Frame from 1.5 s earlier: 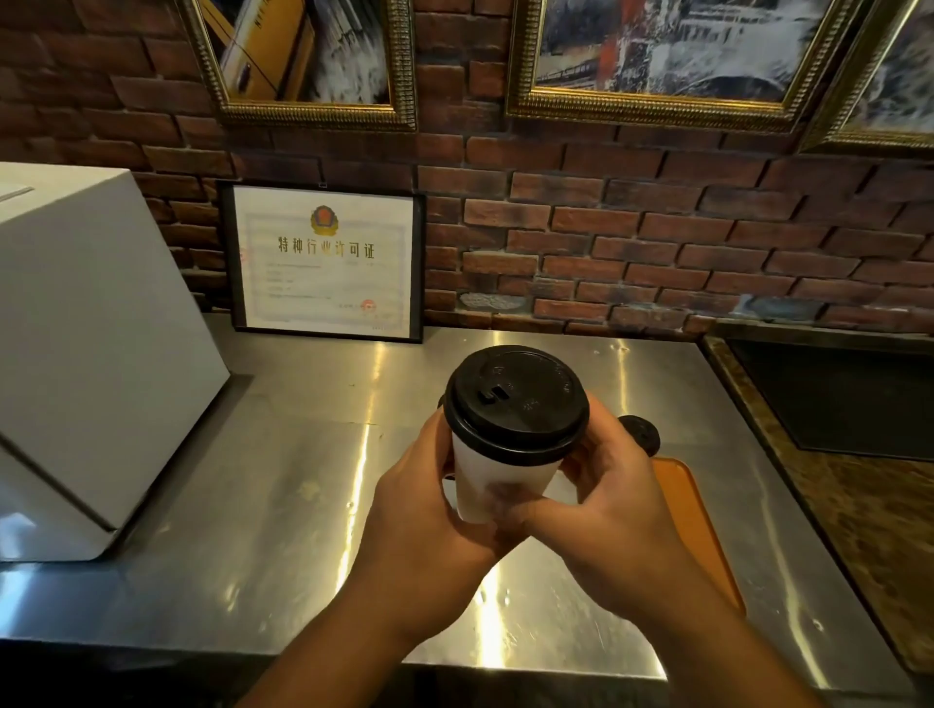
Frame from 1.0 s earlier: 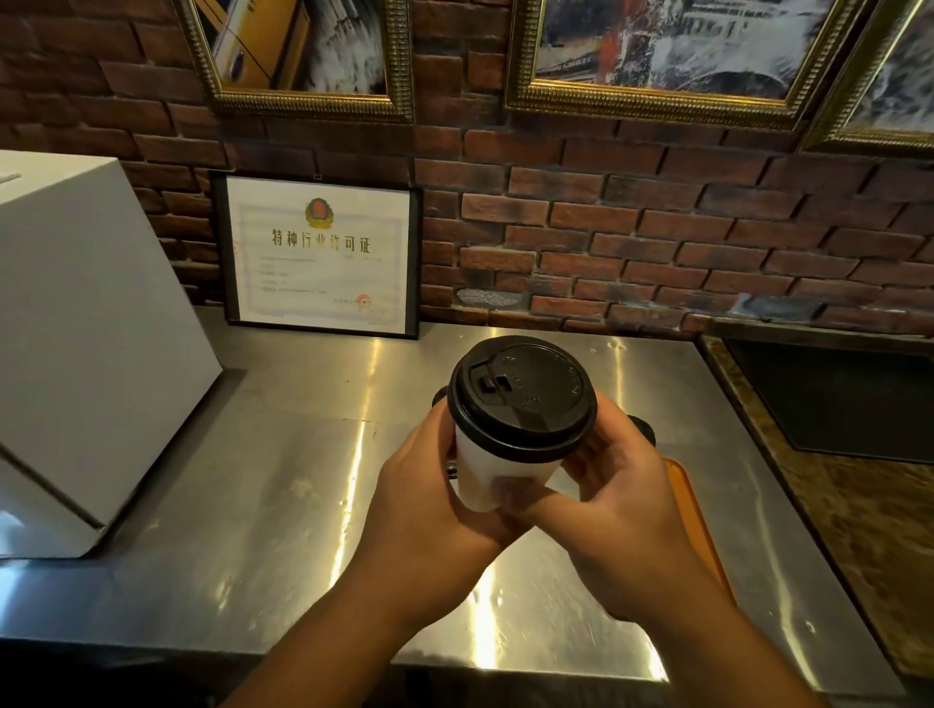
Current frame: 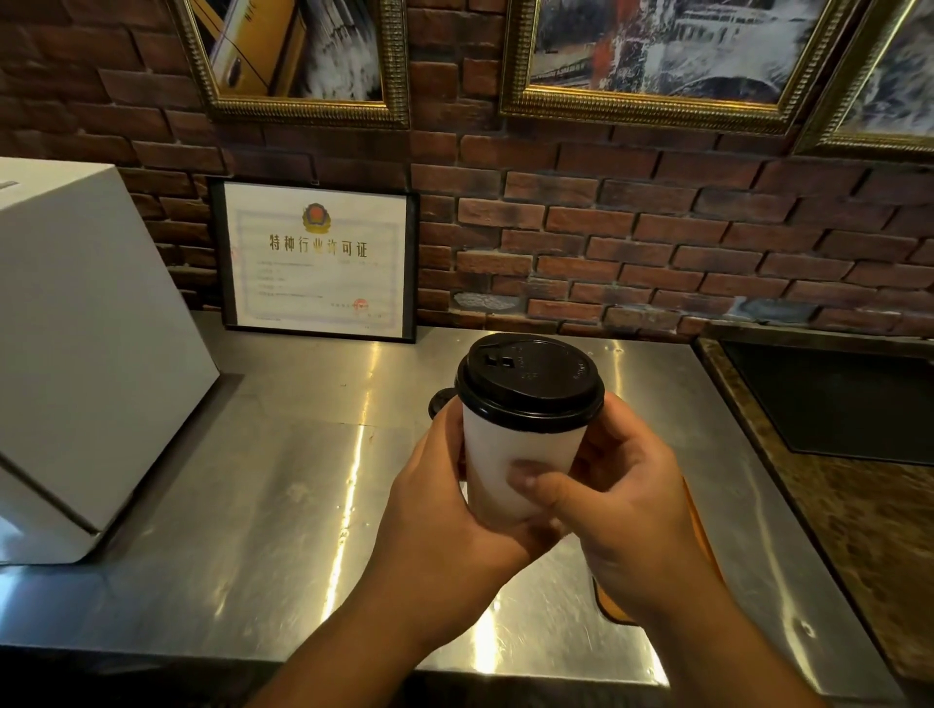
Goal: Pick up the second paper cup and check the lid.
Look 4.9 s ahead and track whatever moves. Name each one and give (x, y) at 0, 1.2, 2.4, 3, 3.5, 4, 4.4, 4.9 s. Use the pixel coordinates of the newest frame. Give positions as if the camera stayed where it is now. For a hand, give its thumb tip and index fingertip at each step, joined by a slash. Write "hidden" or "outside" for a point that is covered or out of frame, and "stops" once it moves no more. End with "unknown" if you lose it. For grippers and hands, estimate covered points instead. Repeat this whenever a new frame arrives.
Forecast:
left hand: (571, 530)/(498, 397) (566, 537)/(498, 403) (551, 529)/(489, 408) (558, 515)/(498, 398) (568, 510)/(503, 387) (562, 505)/(504, 392) (560, 501)/(505, 394) (556, 500)/(505, 396)
right hand: (510, 486)/(541, 387) (506, 477)/(539, 390) (481, 483)/(532, 383) (489, 478)/(530, 377) (486, 485)/(541, 376) (486, 493)/(534, 380) (483, 490)/(537, 375) (492, 500)/(533, 381)

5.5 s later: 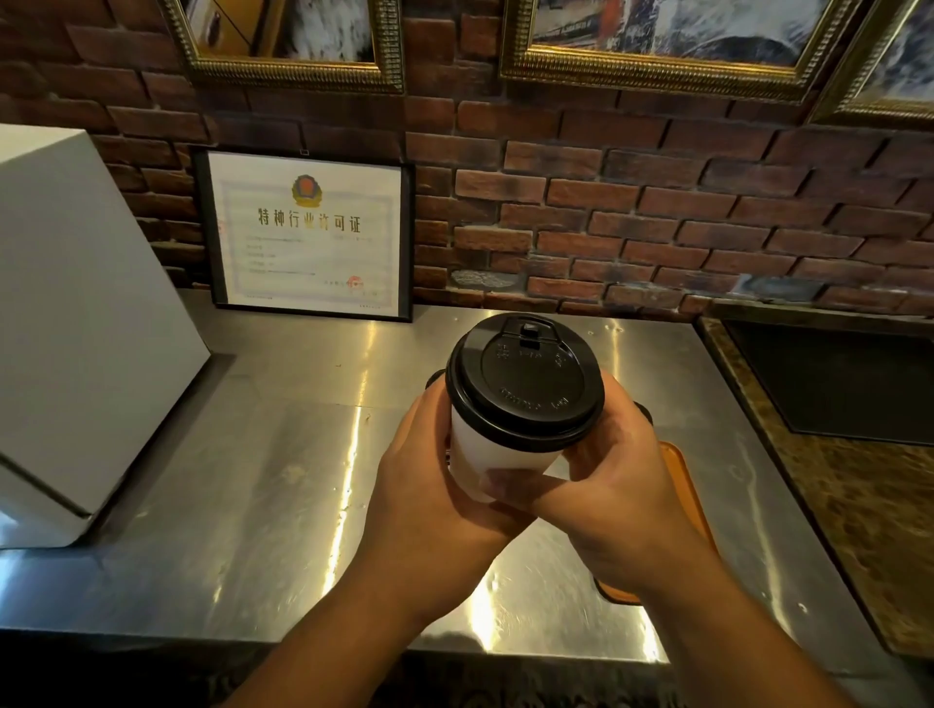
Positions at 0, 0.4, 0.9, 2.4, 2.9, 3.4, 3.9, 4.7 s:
white paper cup with black lid: (517, 407) (514, 405) (514, 403) (498, 385) (495, 371) (508, 374) (510, 384) (504, 396)
left hand: (556, 491)/(497, 384) (548, 490)/(501, 376) (560, 475)/(495, 364) (520, 435)/(467, 372) (518, 421)/(461, 333) (545, 424)/(484, 341) (555, 470)/(465, 340) (555, 483)/(473, 355)
right hand: (476, 483)/(530, 362) (466, 479)/(528, 353) (468, 474)/(528, 350) (463, 464)/(505, 342) (471, 447)/(506, 334) (472, 450)/(517, 333) (473, 451)/(519, 335) (477, 459)/(511, 343)

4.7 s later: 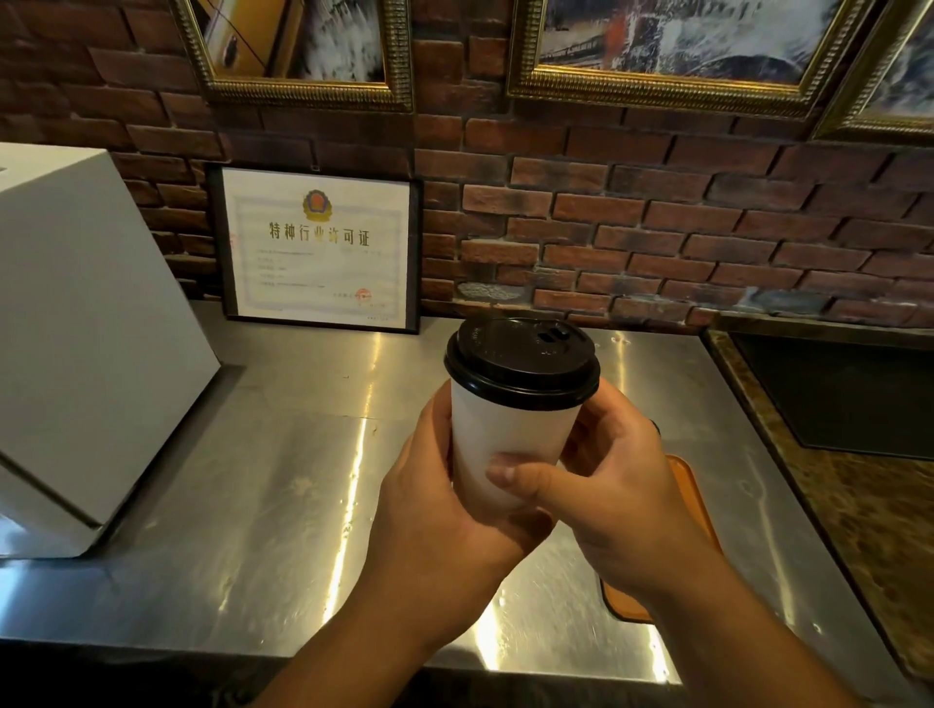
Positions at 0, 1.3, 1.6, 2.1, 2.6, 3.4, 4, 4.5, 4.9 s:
white paper cup with black lid: (515, 415) (521, 415) (522, 417) (536, 421) (538, 420) (531, 408) (521, 406) stops
left hand: (567, 503)/(485, 373) (574, 518)/(495, 384) (577, 516)/(501, 387) (588, 530)/(507, 384) (587, 529)/(510, 393) (582, 510)/(503, 380) (576, 505)/(494, 380) (568, 502)/(496, 379) (561, 496)/(495, 381)
right hand: (490, 477)/(521, 362) (496, 454)/(533, 355) (504, 456)/(533, 359) (497, 454)/(540, 367) (511, 464)/(546, 359) (508, 443)/(540, 358) (499, 444)/(531, 353) (494, 440)/(526, 351) (494, 455)/(526, 358)

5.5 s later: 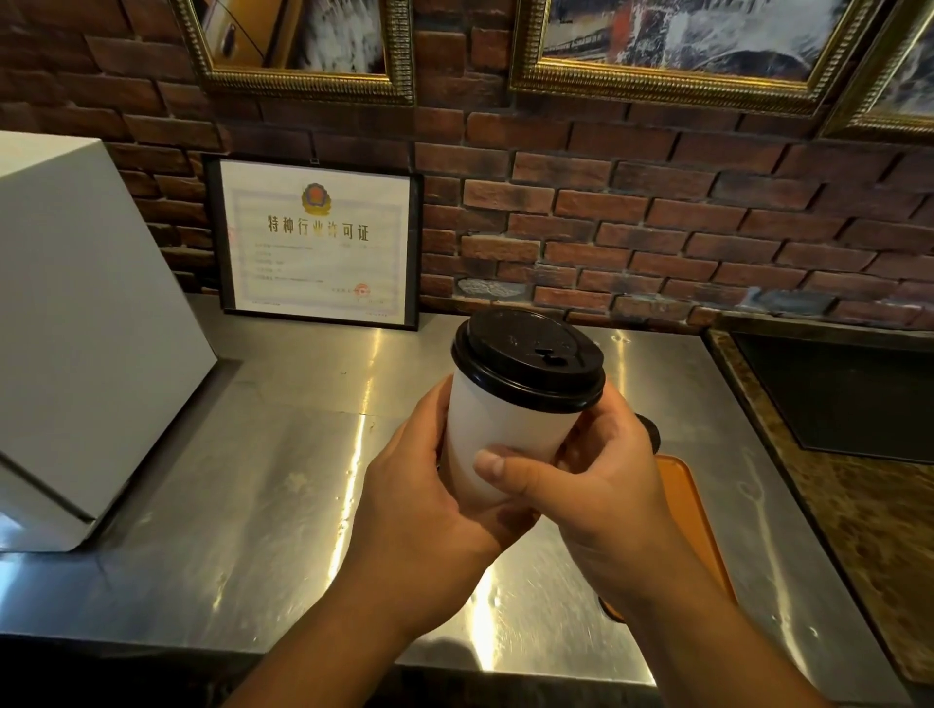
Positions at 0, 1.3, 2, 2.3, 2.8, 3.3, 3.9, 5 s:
white paper cup with black lid: (515, 409) (528, 424) (528, 429) (523, 424) (518, 429) (513, 428) (511, 426) (502, 409)
left hand: (545, 501)/(484, 378) (558, 521)/(490, 396) (557, 527)/(492, 392) (556, 526)/(493, 399) (557, 529)/(494, 399) (558, 540)/(490, 395) (556, 539)/(485, 393) (551, 514)/(471, 376)
right hand: (476, 479)/(529, 357) (477, 498)/(540, 368) (480, 500)/(539, 379) (476, 498)/(533, 375) (474, 501)/(527, 379) (477, 505)/(531, 372) (478, 501)/(527, 367) (483, 471)/(533, 342)

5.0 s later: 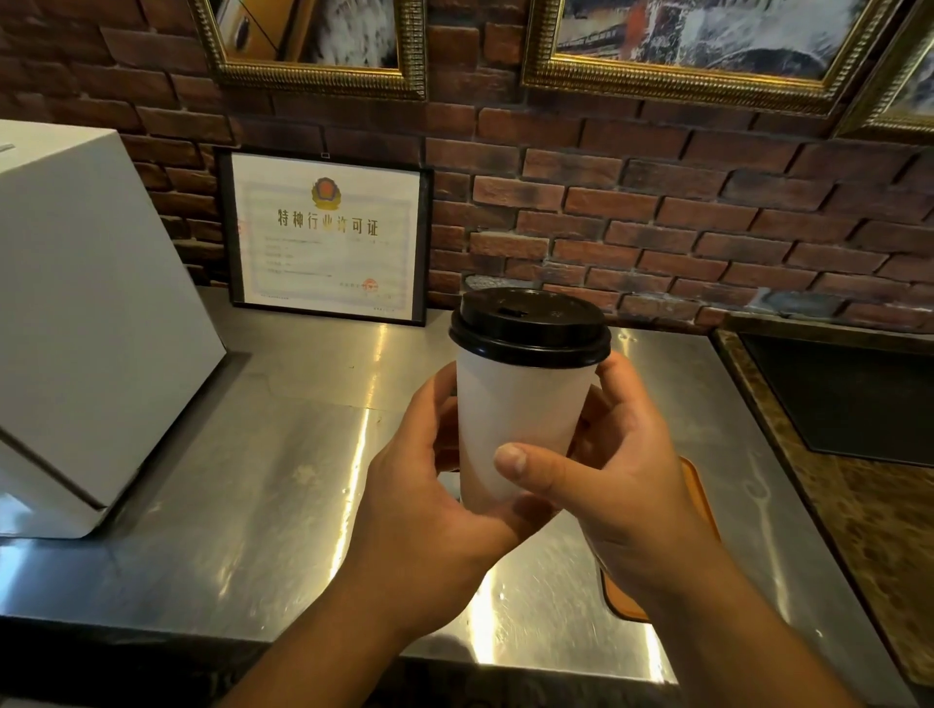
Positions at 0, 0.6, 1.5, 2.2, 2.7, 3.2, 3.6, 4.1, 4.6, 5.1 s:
white paper cup with black lid: (521, 400) (524, 399) (507, 407) (501, 409) (527, 427) (533, 432) (559, 452) (557, 473) (535, 441) (529, 445)
left hand: (569, 505)/(490, 367) (565, 497)/(492, 366) (541, 474)/(471, 365) (552, 480)/(480, 366) (581, 510)/(500, 378) (585, 514)/(501, 388) (610, 541)/(532, 399) (605, 558)/(539, 421) (588, 524)/(506, 394) (581, 531)/(496, 404)
right hand: (503, 460)/(553, 334) (504, 451)/(553, 333) (496, 451)/(545, 343) (534, 431)/(541, 347) (607, 334)/(527, 318) (601, 345)/(536, 318) (664, 271)/(540, 269) (651, 296)/(523, 312) (564, 398)/(574, 298) (535, 433)/(569, 311)

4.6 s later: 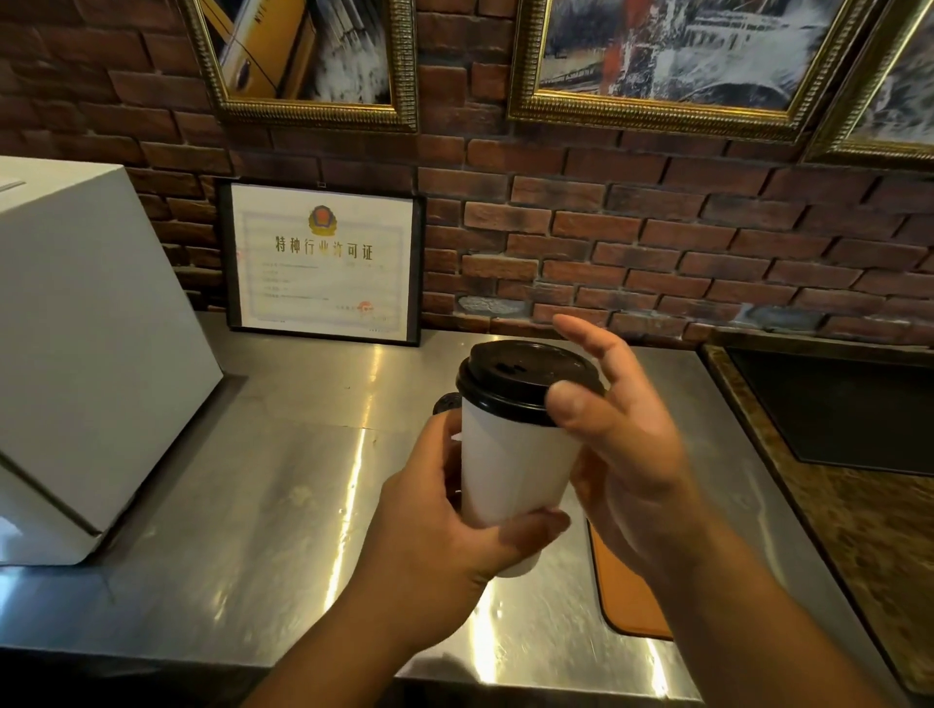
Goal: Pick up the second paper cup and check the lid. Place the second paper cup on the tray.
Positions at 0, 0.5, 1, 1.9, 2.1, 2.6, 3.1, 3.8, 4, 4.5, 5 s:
white paper cup with black lid: (521, 450) (517, 454) (531, 453) (613, 433) (640, 431) (683, 464) (698, 455) (683, 458) stops
left hand: (569, 523)/(493, 406) (563, 530)/(485, 415) (573, 519)/(492, 414) (653, 481)/(589, 397) (672, 479)/(611, 403) (687, 528)/(638, 449) (526, 579)/(446, 528) (520, 593)/(448, 529) (517, 596)/(446, 531) (516, 594)/(444, 530) (464, 575)/(423, 511)
right hand: (543, 407)/(553, 316) (518, 439)/(550, 328) (538, 433)/(563, 332) (607, 454)/(608, 381) (632, 452)/(638, 380) (673, 479)/(683, 423) (688, 469)/(697, 434) (674, 472)/(680, 440) (674, 485)/(681, 447) (700, 508)/(725, 485) (572, 544)/(573, 520)

